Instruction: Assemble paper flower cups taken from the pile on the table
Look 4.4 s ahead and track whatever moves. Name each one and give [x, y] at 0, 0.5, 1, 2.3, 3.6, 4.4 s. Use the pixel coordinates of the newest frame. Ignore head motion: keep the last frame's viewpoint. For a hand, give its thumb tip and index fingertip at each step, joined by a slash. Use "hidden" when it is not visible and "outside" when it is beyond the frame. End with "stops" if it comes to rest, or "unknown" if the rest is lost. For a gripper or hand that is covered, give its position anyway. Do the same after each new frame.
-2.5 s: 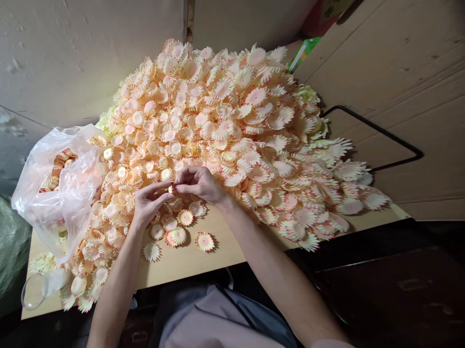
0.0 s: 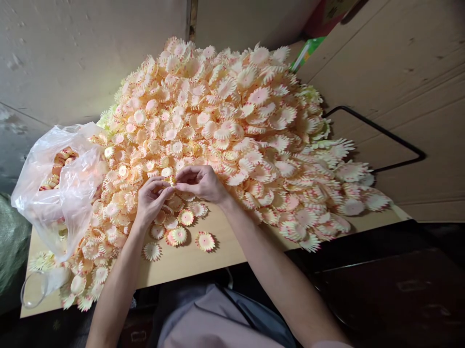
left hand: [173, 188]/[171, 188] [170, 186]/[170, 187] [166, 185]/[166, 187] [172, 188]/[157, 197] [157, 185]/[154, 185] [174, 190]/[161, 182]
right hand: [174, 189]/[176, 180] [173, 191]/[176, 181] [180, 172]/[186, 168] [174, 177]/[184, 181] [172, 181]/[180, 171] [172, 185]/[172, 174]

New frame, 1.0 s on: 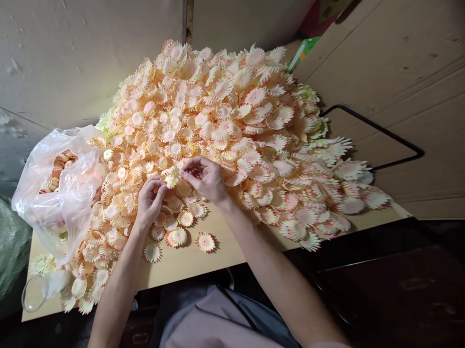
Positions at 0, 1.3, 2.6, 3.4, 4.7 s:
left hand: [165, 186]/[166, 188] [171, 190]/[157, 199] [156, 187]/[154, 187] [173, 192]/[161, 183] [157, 183]/[159, 176]
right hand: [179, 173]/[185, 170] [173, 179]/[183, 182] [171, 182]/[179, 172] [171, 187]/[171, 175] [174, 186]/[176, 173]

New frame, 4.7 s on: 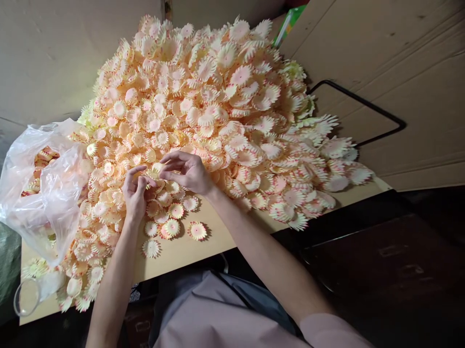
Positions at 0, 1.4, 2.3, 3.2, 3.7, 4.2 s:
small stack of paper flower cups: [153, 176] [152, 178] hidden [139, 176] [158, 181] [156, 180]
left hand: [143, 176]/[145, 169] [153, 178]/[153, 190] unknown
right hand: [160, 178]/[162, 165] [156, 188]/[155, 170] [170, 156]/[176, 156] [157, 211]/[156, 198] [159, 178]/[165, 169] [160, 185]/[159, 171]

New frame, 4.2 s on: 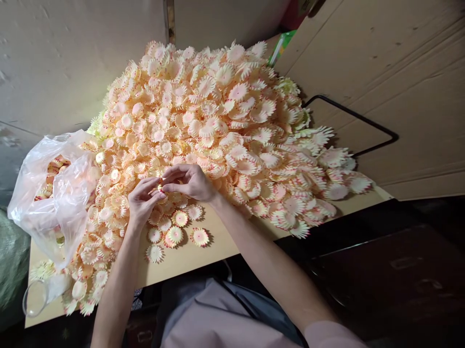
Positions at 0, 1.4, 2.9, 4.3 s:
small stack of paper flower cups: [161, 187] [139, 191] [188, 277] [185, 274]
left hand: [165, 196]/[158, 180] [131, 197]/[119, 198] [191, 258]/[194, 272] [177, 266]/[179, 266]
right hand: [164, 191]/[164, 178] [196, 151]/[206, 146] [186, 266]/[179, 253] [197, 267]/[201, 277]

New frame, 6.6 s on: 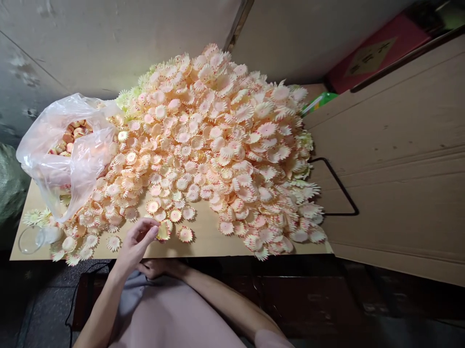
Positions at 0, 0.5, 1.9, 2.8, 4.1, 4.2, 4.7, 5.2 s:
small stack of paper flower cups: [163, 230] [162, 215] [174, 217] [173, 219] [173, 223] [173, 224] [172, 224] [164, 221]
left hand: [156, 228]/[158, 229] [166, 222]/[160, 214] [171, 222]/[170, 219] [165, 219]/[172, 222] [174, 219]/[167, 214] [174, 218]/[168, 214] [171, 212]/[166, 211] [169, 211]/[161, 206]
right hand: [130, 256]/[136, 259] [149, 289]/[150, 294] [174, 227]/[176, 226] [179, 218]/[178, 222] [173, 225]/[172, 222] [173, 225]/[174, 224] [179, 231]/[169, 226] [173, 224]/[158, 215]

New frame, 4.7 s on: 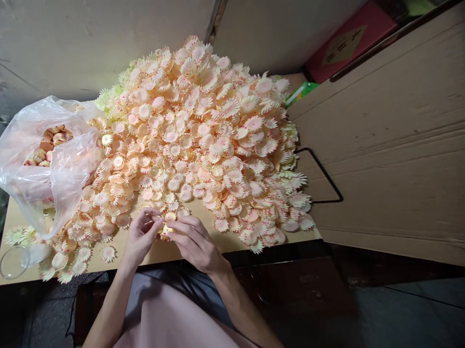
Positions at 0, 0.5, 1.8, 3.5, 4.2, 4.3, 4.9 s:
small stack of paper flower cups: [166, 231] [157, 229] [171, 227] [136, 205] [169, 204] [170, 203] [159, 208]
left hand: [165, 219]/[159, 217] [163, 217]/[154, 212] [160, 215]/[157, 220] [134, 197]/[129, 194] [176, 207]/[170, 201] [175, 207]/[172, 202] [166, 206]/[163, 204]
right hand: [174, 238]/[163, 234] [167, 231]/[151, 224] [189, 232]/[182, 229] [188, 200]/[188, 198] [176, 202]/[166, 201] [176, 202]/[167, 199] [199, 187]/[204, 169]

